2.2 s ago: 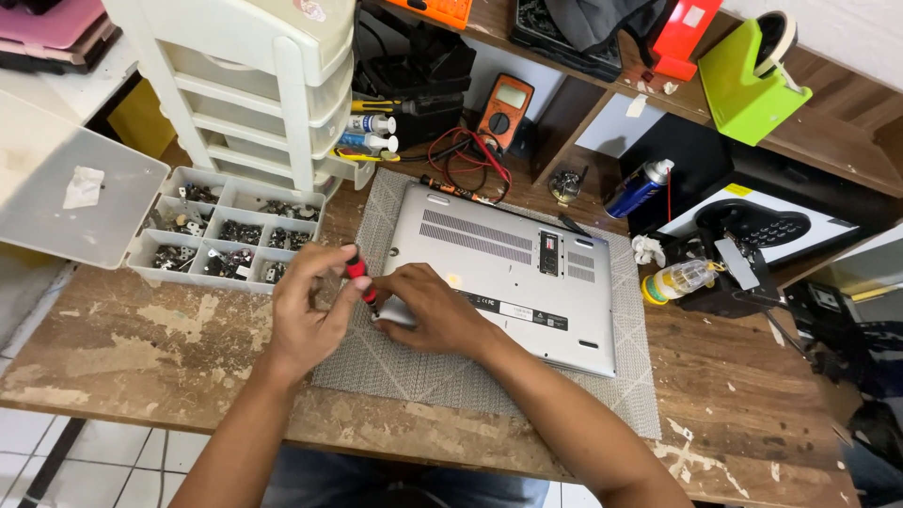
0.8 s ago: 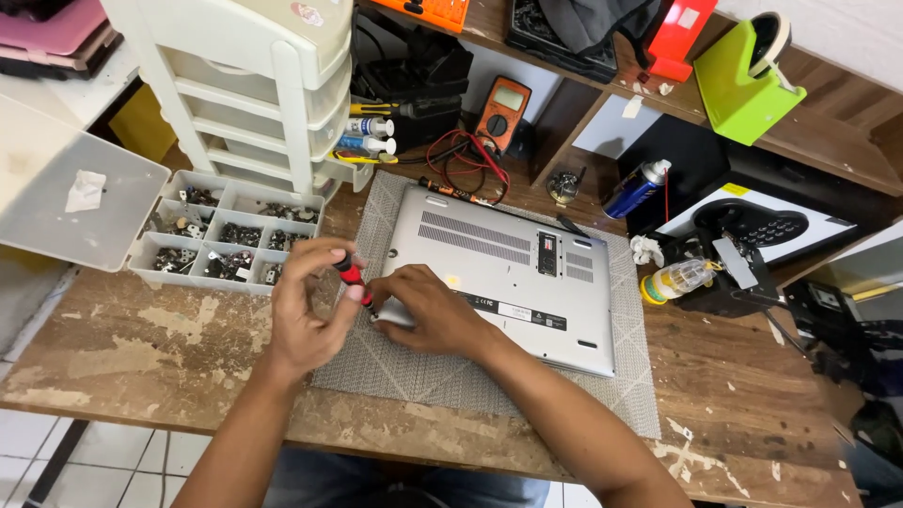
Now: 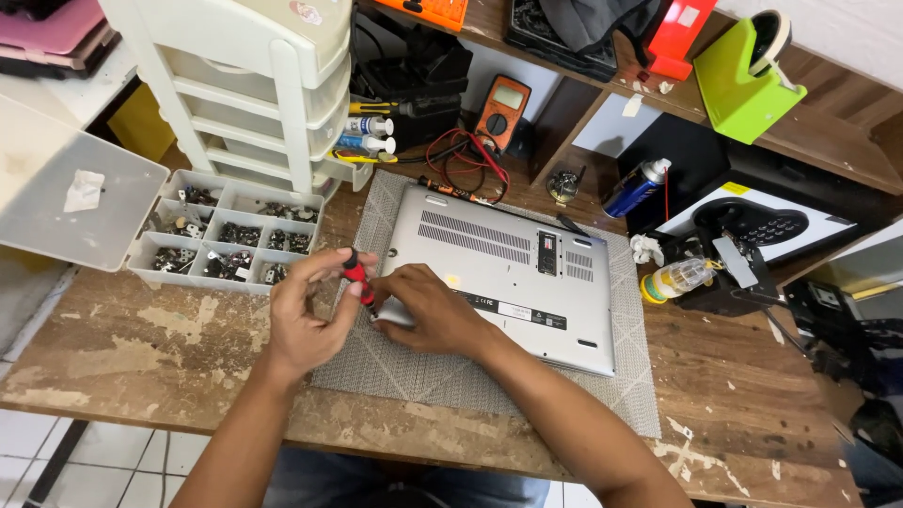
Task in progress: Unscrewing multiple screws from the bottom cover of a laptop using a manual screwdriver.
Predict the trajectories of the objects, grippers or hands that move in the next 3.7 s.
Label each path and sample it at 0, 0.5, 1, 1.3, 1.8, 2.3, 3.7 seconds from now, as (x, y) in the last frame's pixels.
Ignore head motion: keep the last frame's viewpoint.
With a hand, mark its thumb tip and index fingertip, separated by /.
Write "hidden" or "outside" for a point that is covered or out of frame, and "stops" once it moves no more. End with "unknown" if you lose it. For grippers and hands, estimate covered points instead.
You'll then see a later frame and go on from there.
red and black screwdriver: (361, 285) (358, 285) (358, 283) (357, 285) (358, 282) (361, 282) (327, 278)
left hand: (363, 282)/(353, 252) (359, 283)/(346, 251) (365, 284)/(345, 250) (363, 283)/(338, 255) (356, 281)/(340, 254) (363, 278)/(354, 250) (323, 274)/(276, 259)

